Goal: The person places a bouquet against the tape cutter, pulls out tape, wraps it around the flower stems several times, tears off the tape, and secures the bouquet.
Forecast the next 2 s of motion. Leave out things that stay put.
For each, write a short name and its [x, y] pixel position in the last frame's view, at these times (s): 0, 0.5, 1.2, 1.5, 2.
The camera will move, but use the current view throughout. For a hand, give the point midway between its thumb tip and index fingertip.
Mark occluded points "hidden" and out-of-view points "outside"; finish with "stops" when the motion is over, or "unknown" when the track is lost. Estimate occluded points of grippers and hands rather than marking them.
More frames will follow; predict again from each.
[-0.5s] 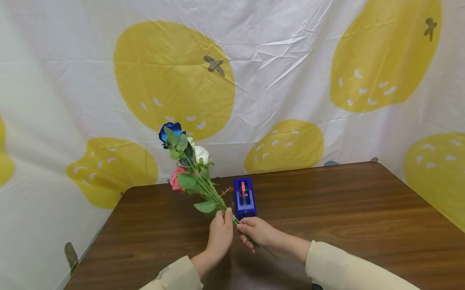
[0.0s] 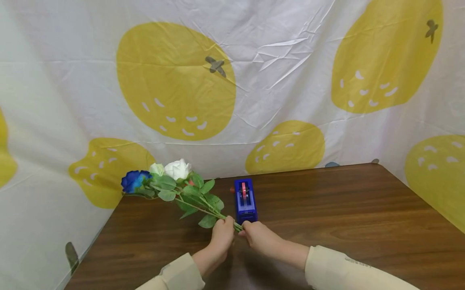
bouquet of artificial roses: [185, 193] [186, 203] [189, 194] [187, 205] [190, 205]
left hand: [229, 216] [232, 218] [235, 215] [235, 220] [238, 221]

